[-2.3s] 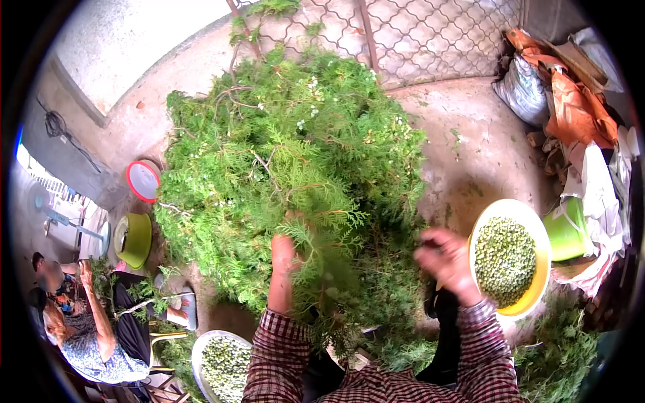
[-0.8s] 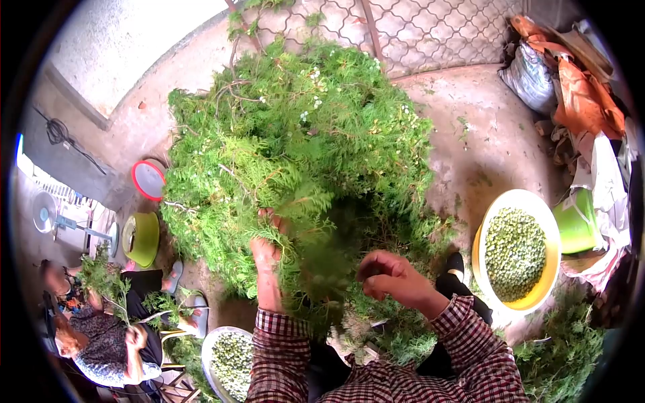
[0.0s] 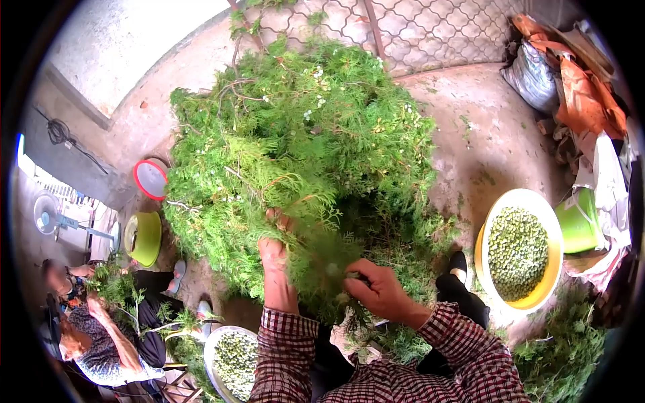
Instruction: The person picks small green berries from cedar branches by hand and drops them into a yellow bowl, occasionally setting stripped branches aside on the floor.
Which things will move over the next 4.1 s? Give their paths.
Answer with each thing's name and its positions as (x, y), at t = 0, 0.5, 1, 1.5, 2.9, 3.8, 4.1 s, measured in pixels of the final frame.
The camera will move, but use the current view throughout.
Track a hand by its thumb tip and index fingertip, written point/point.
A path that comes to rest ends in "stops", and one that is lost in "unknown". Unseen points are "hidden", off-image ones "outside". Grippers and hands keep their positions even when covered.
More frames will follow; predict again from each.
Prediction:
bushy cedar branch: (297, 222) (287, 215) (287, 201) (299, 209) (286, 223) (314, 206) (305, 220)
left hand: (268, 211)/(275, 219) (258, 216)/(261, 211) (263, 209)/(272, 209) (276, 207)/(287, 207) (249, 215)/(258, 214) (283, 207)/(294, 210) (262, 211)/(273, 205)
right hand: (349, 283)/(348, 275) (362, 312)/(360, 309) (370, 264)/(366, 263) (352, 286)/(351, 281) (522, 221)/(535, 202) (393, 263)/(395, 258) (504, 223)/(512, 205)

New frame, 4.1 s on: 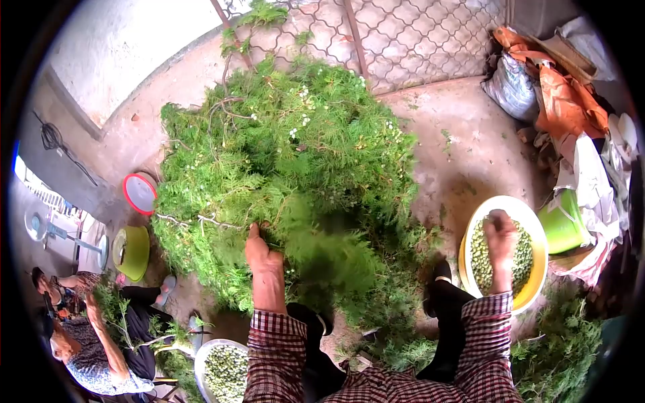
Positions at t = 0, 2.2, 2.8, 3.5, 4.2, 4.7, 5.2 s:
thin sparse cedar twig: hidden hidden hidden (385, 282) (361, 227) (372, 238) (374, 236)
left hand: (252, 224)/(261, 218) (295, 244)/(308, 247) (273, 236)/(285, 237) (306, 252)/(316, 252) (334, 237)/(339, 230) (345, 235)/(347, 228) (360, 246)/(365, 237)
right hand: (482, 226)/(489, 210) (477, 255)/(481, 249) (362, 266)/(365, 257) (392, 247)/(389, 239) (411, 223)/(403, 217) (429, 220)/(423, 211) (398, 243)/(397, 229)

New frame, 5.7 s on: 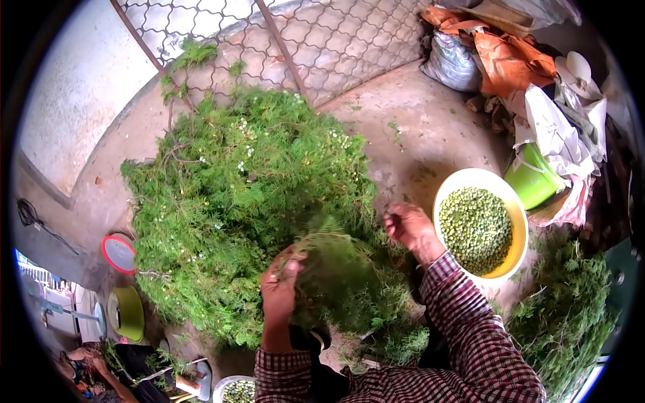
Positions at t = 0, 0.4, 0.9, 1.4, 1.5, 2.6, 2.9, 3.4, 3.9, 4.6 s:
small green cedar sprig: hidden hidden hidden hidden hidden hidden hidden (344, 255) (336, 251) (266, 239)
left hand: (297, 261)/(303, 251) (295, 256)/(301, 250) (309, 259)/(314, 253) (236, 255)/(247, 250) (236, 254)/(246, 251) (286, 257)/(247, 237) (312, 267)/(278, 236) (340, 267)/(337, 252) (342, 262)/(346, 268) (255, 245)/(264, 249)
right hand: (388, 209)/(385, 211) (350, 241)/(349, 221) (369, 232)/(366, 223) (477, 197)/(487, 179) (477, 200)/(489, 182) (365, 251)/(365, 250) (358, 257)/(359, 256) (351, 246)/(345, 253) (348, 260)/(346, 247) (482, 187)/(466, 185)

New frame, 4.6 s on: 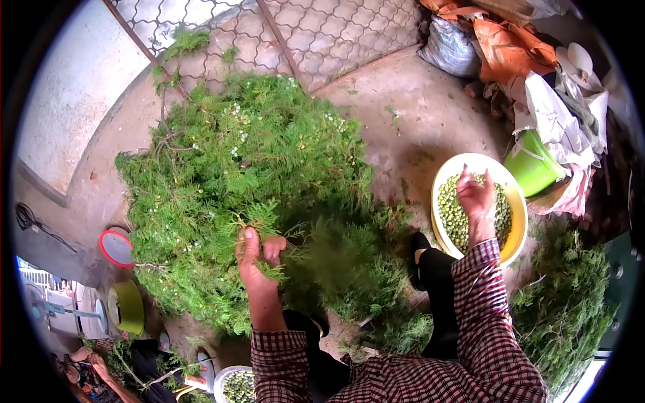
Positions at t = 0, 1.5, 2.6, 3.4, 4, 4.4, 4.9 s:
long forked cedar branch: hidden (350, 211) (324, 229) (290, 221) (308, 219) (300, 217) (240, 238)
left hand: (247, 231)/(256, 234) (315, 253)/(300, 242) (343, 269)/(343, 259) (295, 241)/(290, 239) (311, 244)/(306, 240) (303, 244)/(298, 239) (235, 241)/(239, 244)
right hand: (483, 170)/(465, 168) (385, 202)/(362, 193) (354, 217)/(343, 210) (329, 271)/(329, 262) (328, 267)/(328, 256) (325, 267)/(330, 259) (350, 243)/(346, 245)

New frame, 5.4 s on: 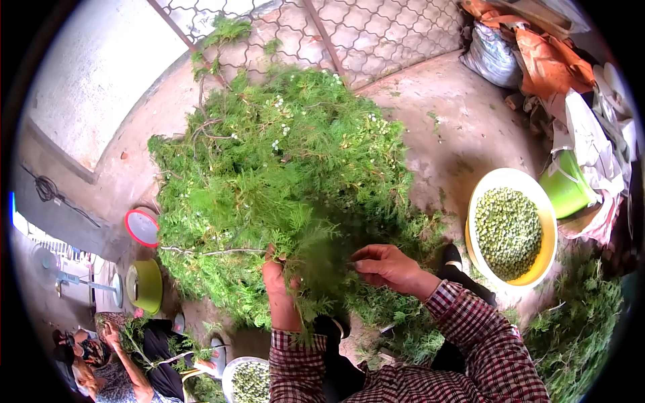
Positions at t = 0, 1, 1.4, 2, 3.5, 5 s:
long forked cedar branch: (282, 232) (289, 232) (276, 242) (285, 237) (335, 241) hidden
left hand: (271, 241)/(290, 240) (285, 242)/(302, 239) (249, 249)/(258, 242) (269, 241)/(272, 232) (343, 267)/(326, 250) (329, 267)/(334, 263)
right hand: (357, 265)/(354, 259) (341, 273)/(336, 267) (369, 271)/(370, 270) (348, 292)/(335, 287) (329, 276)/(337, 256) unknown

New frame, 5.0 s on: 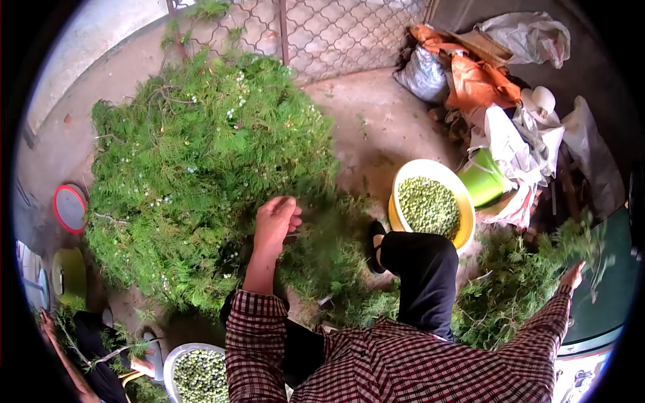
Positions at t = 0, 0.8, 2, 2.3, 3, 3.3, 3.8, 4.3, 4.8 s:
leafy cedar sprig: hidden hidden (331, 216) (310, 213) (337, 239) (355, 245) (356, 250) (310, 243) (341, 296)
left hand: (293, 199)/(295, 200) (301, 218)/(305, 216) (309, 226)/(303, 227) (323, 241)/(321, 245) (312, 255)/(315, 254) (326, 257)/(330, 254) (326, 252)/(324, 249) (288, 252)/(289, 242) (326, 268)/(329, 244)
right hand: (577, 260)/(572, 264) (356, 256)/(359, 254) (333, 244)/(335, 238) (323, 270)/(322, 251) (382, 268)/(372, 257) (386, 276)/(374, 262) (394, 268)/(374, 259) (419, 270)/(419, 268) (449, 223)/(446, 212)

